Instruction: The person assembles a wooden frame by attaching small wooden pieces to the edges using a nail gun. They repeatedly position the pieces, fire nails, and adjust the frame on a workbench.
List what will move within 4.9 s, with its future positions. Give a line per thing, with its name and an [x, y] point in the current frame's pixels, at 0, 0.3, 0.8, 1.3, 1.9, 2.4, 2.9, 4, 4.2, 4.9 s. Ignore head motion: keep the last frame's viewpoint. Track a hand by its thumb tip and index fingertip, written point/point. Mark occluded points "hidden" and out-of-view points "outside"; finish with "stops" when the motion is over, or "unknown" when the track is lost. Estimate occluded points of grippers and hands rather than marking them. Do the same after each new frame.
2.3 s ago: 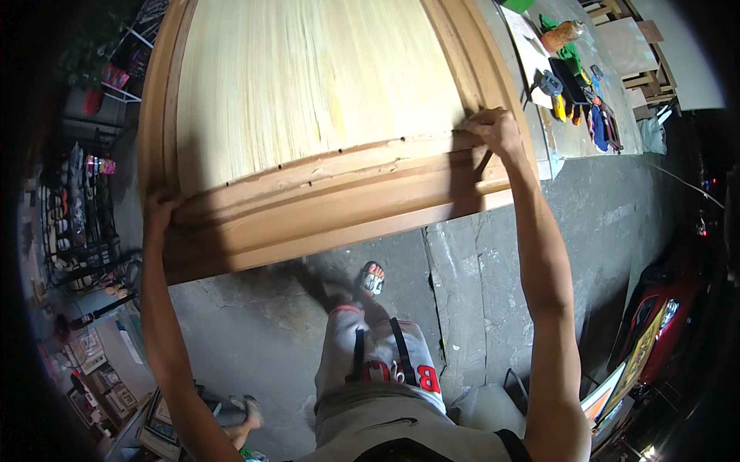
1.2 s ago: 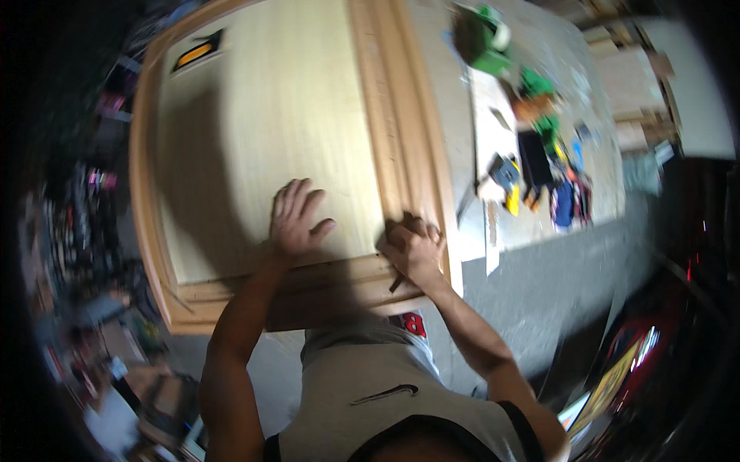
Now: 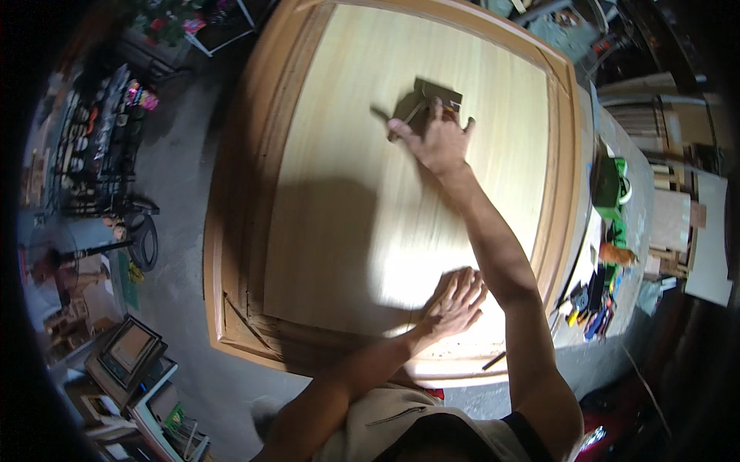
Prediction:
black and yellow point driver gun: [430, 104] [445, 121] [496, 380] [423, 368] [419, 360] stops
left hand: [480, 313]/[482, 287] [473, 312]/[477, 281] [446, 302]/[467, 282] [442, 307]/[464, 287] [446, 312]/[465, 290] stops
right hand: [389, 125]/[439, 96] [395, 132]/[444, 105] [489, 383]/[486, 367] [405, 378]/[414, 381] [400, 367]/[409, 378] [399, 369]/[405, 376] [405, 372]/[411, 384] [405, 366]/[410, 374] stops

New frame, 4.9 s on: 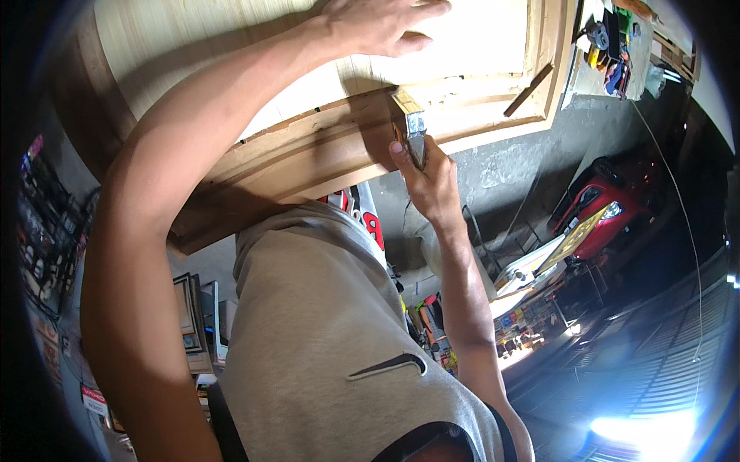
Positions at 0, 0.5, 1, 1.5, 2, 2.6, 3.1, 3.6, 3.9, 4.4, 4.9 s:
black and yellow point driver gun: [409, 122] [341, 145] [340, 141] [341, 144] [340, 143] [420, 188] [588, 67] outside outside outside outside
left hand: [422, 38]/outside [423, 34]/outside [425, 36]/outside [424, 36]/outside [427, 35]/outside [413, 30]/outside [330, 144]/[304, 119] [310, 133]/[276, 121] [282, 207]/[282, 212] [440, 156]/[458, 141] [434, 195]/[449, 191]
right hand: [392, 142]/[406, 152] [323, 169]/[348, 176] [320, 160]/[345, 174] [318, 162]/[345, 177] [319, 160]/[343, 173] [407, 216]/[415, 212] [577, 75]/[581, 79] outside outside [293, 340]/[289, 336] [312, 334]/[310, 330]

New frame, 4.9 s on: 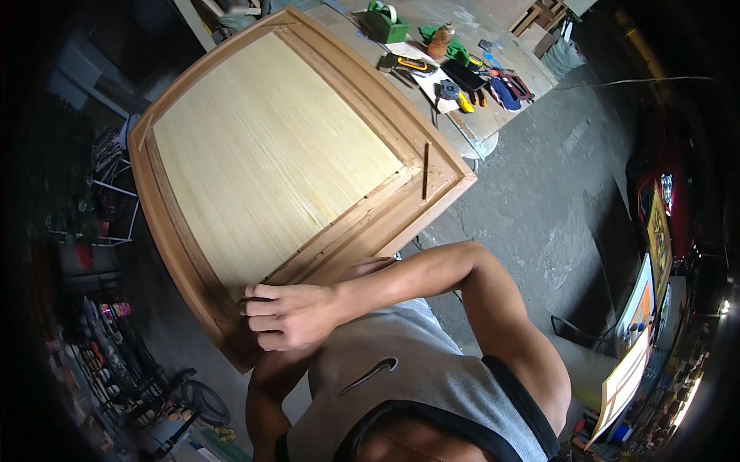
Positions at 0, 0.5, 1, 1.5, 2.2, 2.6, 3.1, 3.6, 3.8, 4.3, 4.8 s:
small white rectangular piece: hidden hidden hidden hidden hidden hidden hidden [424, 56] [415, 60] [419, 48] [335, 185]
left hand: [381, 268]/[399, 264] [432, 246]/[452, 241] [449, 231]/[455, 234] [453, 233]/[456, 236] [475, 254]/[471, 254] [470, 252]/[469, 250] [461, 250]/[464, 238] [431, 93]/[422, 94] [418, 73]/[402, 68] [413, 57]/[402, 52] [323, 200]/[317, 204]
right hand: [286, 351]/[278, 335] [362, 339]/[354, 328] [372, 330]/[367, 318] [372, 330]/[368, 317] [399, 332]/[390, 325] [387, 330]/[378, 319] [400, 285]/[400, 273] [489, 108]/[491, 108] [495, 117]/[495, 117] [510, 123]/[514, 120] [507, 94]/[507, 93]

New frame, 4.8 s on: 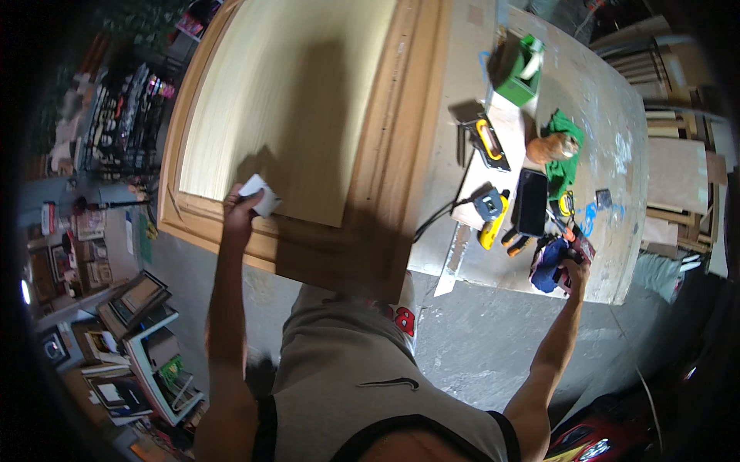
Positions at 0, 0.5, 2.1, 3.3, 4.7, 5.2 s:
dark red staple gun: [582, 247] [536, 327] [135, 237] [162, 184] [159, 186] [150, 199]
small white rectangular piece: [260, 194] [171, 162] [185, 181] [181, 177] stops
left hand: [259, 190]/[254, 188] [176, 162]/[179, 154] [198, 174]/[205, 168] [188, 177]/[190, 171] [189, 178]/[193, 171] [186, 173]/[200, 168]
right hand: [566, 261]/[570, 259] [530, 335]/[541, 320] [133, 239]/[143, 239] [155, 178]/[162, 185] [149, 176]/[154, 182] [140, 184]/[149, 192]

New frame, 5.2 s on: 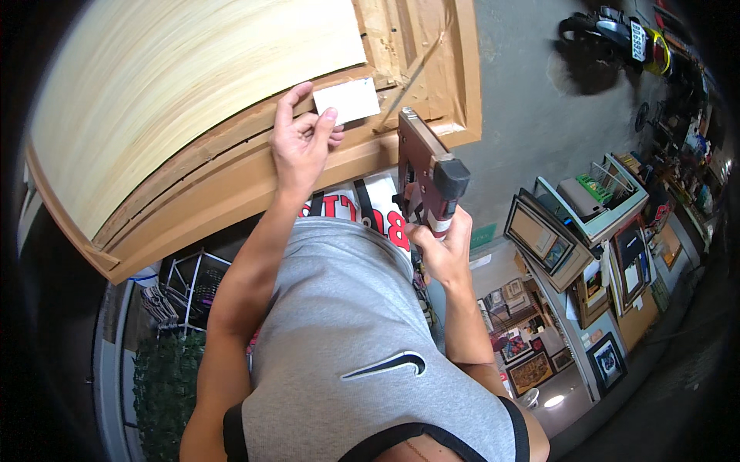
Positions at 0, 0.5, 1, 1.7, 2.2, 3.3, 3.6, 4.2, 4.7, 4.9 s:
dark red staple gun: [430, 173] [502, 193] [456, 196] [450, 168] [433, 131] [184, 26] [186, 25] outside outside [583, 6]
small white rectangular piece: [347, 100] [228, 131] [220, 99] [277, 103] [327, 112] [329, 113] [337, 104] [334, 111] [318, 119] [317, 119]
left hand: [331, 112]/[311, 89] [222, 96]/[232, 93] [276, 50]/[255, 43] [322, 61]/[308, 17] [362, 69]/[353, 26] [343, 68]/[319, 45] [340, 71]/[325, 40] [322, 85]/[303, 83] [321, 84]/[305, 36] [333, 80]/[313, 30]
right hand: [408, 227]/[417, 196] [486, 212]/[489, 190] [445, 219]/[443, 206] [441, 222]/[444, 176] [420, 173]/[423, 142] [201, 39]/[174, 24] [205, 35]/[176, 23] outside [574, 1]/[578, 4] [578, 9]/[584, 17]

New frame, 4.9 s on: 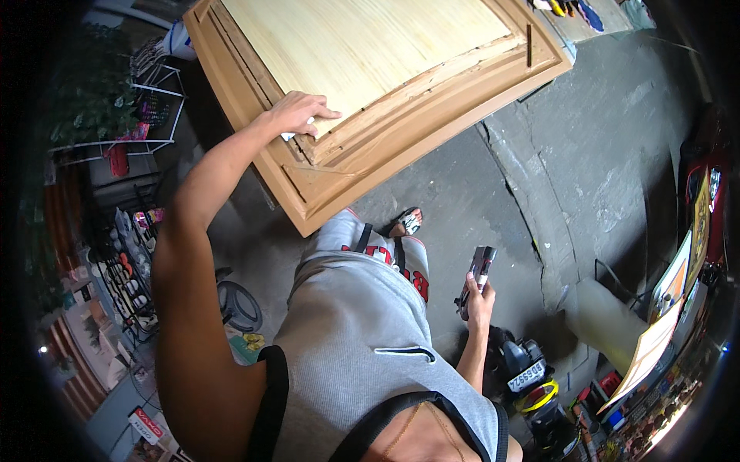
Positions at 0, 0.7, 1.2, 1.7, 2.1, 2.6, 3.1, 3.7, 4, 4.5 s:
dark red staple gun: [476, 277] [352, 274] [367, 280] [298, 229] [290, 166] [292, 165] [290, 163] [291, 165] [292, 167] [255, 207]
small white rectangular piece: [288, 134] [311, 140] [310, 139] [310, 144] [309, 143] [308, 143] [306, 145] [305, 145] [305, 143] [313, 146]
left hand: [313, 136]/[340, 115] [308, 126]/[315, 119] [309, 133]/[308, 125] [312, 137]/[323, 135] [311, 139]/[324, 136] [310, 141]/[320, 139] [309, 141]/[319, 141] [308, 141]/[319, 141] [310, 140]/[320, 139] [323, 140]/[327, 133]
right hand: [467, 273]/[469, 286] [338, 276]/[343, 277] [351, 278]/[357, 284] [271, 225]/[290, 229] [263, 163]/[280, 173] [261, 165]/[282, 169] [263, 165]/[275, 166] [261, 165]/[270, 170] [261, 171]/[272, 176] [224, 205]/[243, 209]

